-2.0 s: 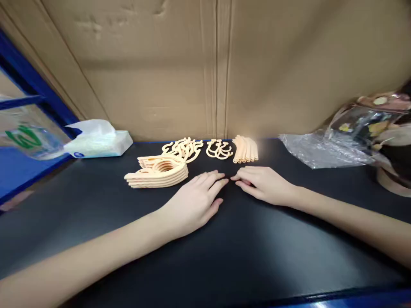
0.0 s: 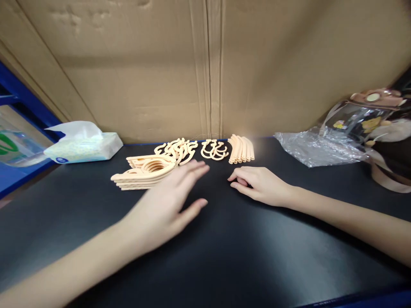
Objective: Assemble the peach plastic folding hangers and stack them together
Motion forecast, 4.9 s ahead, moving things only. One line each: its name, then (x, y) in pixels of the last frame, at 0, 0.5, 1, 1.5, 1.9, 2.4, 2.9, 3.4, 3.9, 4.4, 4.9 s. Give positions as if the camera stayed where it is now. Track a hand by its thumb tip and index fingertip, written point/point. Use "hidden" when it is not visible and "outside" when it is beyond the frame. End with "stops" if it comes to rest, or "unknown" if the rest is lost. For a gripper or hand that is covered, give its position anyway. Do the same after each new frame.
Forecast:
peach curved hanger arm: hidden hidden (238, 144) (238, 145) (241, 162) (242, 194) (233, 186) (227, 187) (226, 186) (221, 186) (228, 186)
peach curved hanger arm: hidden hidden hidden hidden hidden hidden hidden (246, 148) (247, 142) (223, 194) (229, 189)
left hand: (205, 198)/(211, 168) (223, 196)/(220, 174) (221, 198)/(220, 175) (221, 198)/(219, 175) (221, 198)/(218, 174) (217, 191)/(220, 183) (212, 192)/(214, 192) (211, 191)/(207, 193) (211, 190)/(209, 188) (207, 181)/(213, 168) (217, 190)/(218, 190)
right hand: (234, 184)/(232, 184) (245, 143)/(252, 154) (228, 141)/(241, 143) (231, 139)/(239, 141) (229, 155)/(238, 162) (227, 189)/(239, 190) (237, 160)/(241, 163) (241, 157)/(241, 153) (258, 140)/(254, 144) (247, 205)/(238, 217) (238, 202)/(236, 187)

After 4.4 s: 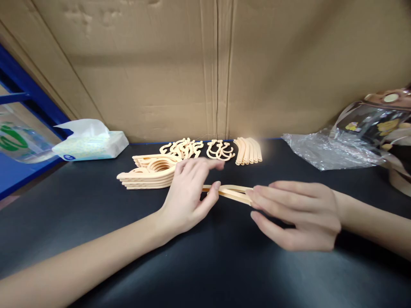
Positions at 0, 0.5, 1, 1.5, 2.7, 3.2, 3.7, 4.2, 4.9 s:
peach curved hanger arm: (232, 187) (239, 188) (240, 190) (234, 181) (233, 185) (237, 201) (236, 207) (238, 206) (233, 204)
peach curved hanger arm: (235, 196) (240, 191) (236, 196) (234, 186) (235, 191) (242, 209) (241, 215) (243, 214) (239, 213)
peach hanger hook: hidden hidden hidden hidden hidden (225, 156) (239, 170) (246, 183) (246, 183)
left hand: (218, 181)/(225, 168) (227, 192)/(227, 192) (230, 200)/(234, 190) (220, 189)/(223, 187) (221, 193)/(224, 189) (229, 209)/(224, 201) (227, 212)/(222, 211) (229, 212)/(224, 210) (230, 193)/(224, 186)
right hand: (262, 209)/(252, 222) (251, 206)/(247, 189) (246, 198)/(241, 192) (245, 187)/(242, 186) (239, 166)/(237, 165) (221, 159)/(225, 161) (245, 179)/(249, 181) (253, 191)/(257, 194) (252, 192)/(254, 193)

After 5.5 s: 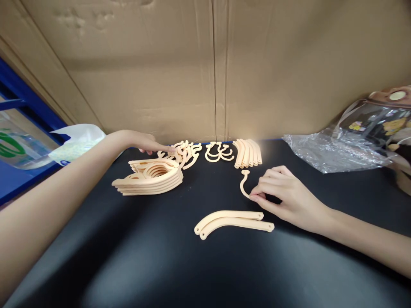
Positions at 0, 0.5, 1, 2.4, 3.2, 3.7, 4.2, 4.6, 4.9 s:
peach hanger connector piece: (164, 153) (166, 152) (165, 148) (221, 184) (218, 181) (219, 183) (215, 183) stops
left hand: (177, 147)/(159, 149) (174, 154)/(157, 156) (171, 149)/(162, 149) (221, 180)/(222, 173) (212, 199)/(221, 185) (213, 200)/(224, 184) (219, 232)/(229, 209) (223, 265)/(229, 216) (222, 260)/(230, 217)
right hand: (255, 195)/(256, 203) (255, 196)/(257, 202) (255, 196)/(256, 202) (261, 185)/(276, 197) (260, 188)/(266, 194) (260, 189)/(263, 195) (259, 190)/(259, 190) stops

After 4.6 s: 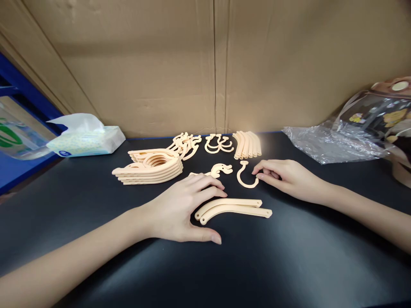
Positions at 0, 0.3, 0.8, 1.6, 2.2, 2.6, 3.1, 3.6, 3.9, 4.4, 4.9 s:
peach curved hanger arm: (234, 209) (234, 209) (234, 209) (234, 209) (234, 209) (235, 209) (247, 231) (189, 209) (198, 200) (207, 192) (213, 196)
peach hanger hook: (241, 178) (241, 178) (241, 177) (247, 172) (259, 161) (256, 159) (255, 159) (268, 154) (259, 158) (244, 164) (242, 167)
left hand: (222, 244)/(228, 201) (221, 240)/(229, 201) (221, 240)/(229, 201) (221, 239)/(226, 201) (209, 224)/(205, 219) (208, 223)/(207, 221) (212, 219)/(212, 218) (205, 176)/(216, 183) (207, 202)/(224, 181) (218, 198)/(226, 186) (220, 204)/(231, 191)
right hand: (259, 176)/(255, 176) (258, 177)/(255, 177) (256, 174)/(244, 167) (259, 168)/(258, 171) (262, 165)/(264, 171) (260, 165)/(263, 171) (258, 167)/(263, 172) (262, 162)/(269, 167) (255, 166)/(259, 171) (240, 175)/(241, 162) (240, 178)/(240, 166)

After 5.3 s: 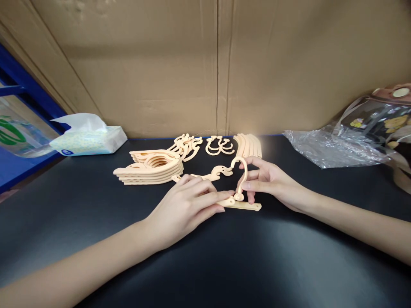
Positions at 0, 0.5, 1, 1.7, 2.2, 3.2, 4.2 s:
peach curved hanger arm: (215, 200) (219, 199) (218, 200) (208, 193) (209, 194) (210, 193) (211, 198)
left hand: (222, 207)/(233, 195) (213, 202)/(234, 192) (214, 203)/(235, 192) (212, 200)/(233, 195) (213, 202)/(234, 197) (215, 202)/(234, 196) (216, 206)/(235, 196)
right hand: (241, 185)/(240, 170) (241, 188)/(243, 173) (241, 185)/(243, 172) (239, 188)/(232, 165) (239, 189)/(234, 167) (239, 189)/(234, 167) (242, 189)/(237, 169)

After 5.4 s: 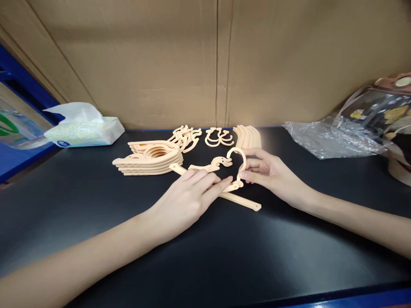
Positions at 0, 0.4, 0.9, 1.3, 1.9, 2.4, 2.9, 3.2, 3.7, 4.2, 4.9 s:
peach curved hanger arm: (234, 198) (234, 198) (234, 198) (231, 191) (241, 191) (244, 191) (242, 185) (237, 178) (237, 182) stops
peach curved hanger arm: (207, 184) (206, 184) (215, 171) (210, 173) (187, 205) (187, 209) (188, 209) (187, 210) (187, 211) (187, 211) (187, 207)
peach hanger hook: (241, 161) (241, 161) (223, 135) (212, 141) (207, 153) (209, 155) (205, 153) (207, 154) (209, 155) (208, 154) (203, 152)
left hand: (215, 191)/(231, 180) (216, 191)/(230, 180) (222, 173)/(225, 166) (218, 180)/(217, 162) (215, 167)/(210, 179) (218, 171)/(214, 182) (216, 169)/(216, 176) (218, 170)/(218, 179) (220, 173)/(218, 182) (220, 171)/(215, 179) (213, 167)/(212, 177)
right hand: (238, 175)/(237, 157) (236, 176)/(238, 159) (236, 191)/(233, 189) (242, 191)/(232, 191) (244, 195)/(239, 194) (249, 193)/(235, 192) (249, 188)/(252, 196) (249, 179)/(235, 178) (239, 186)/(238, 185) (239, 182)/(242, 184) (238, 185)/(246, 184)

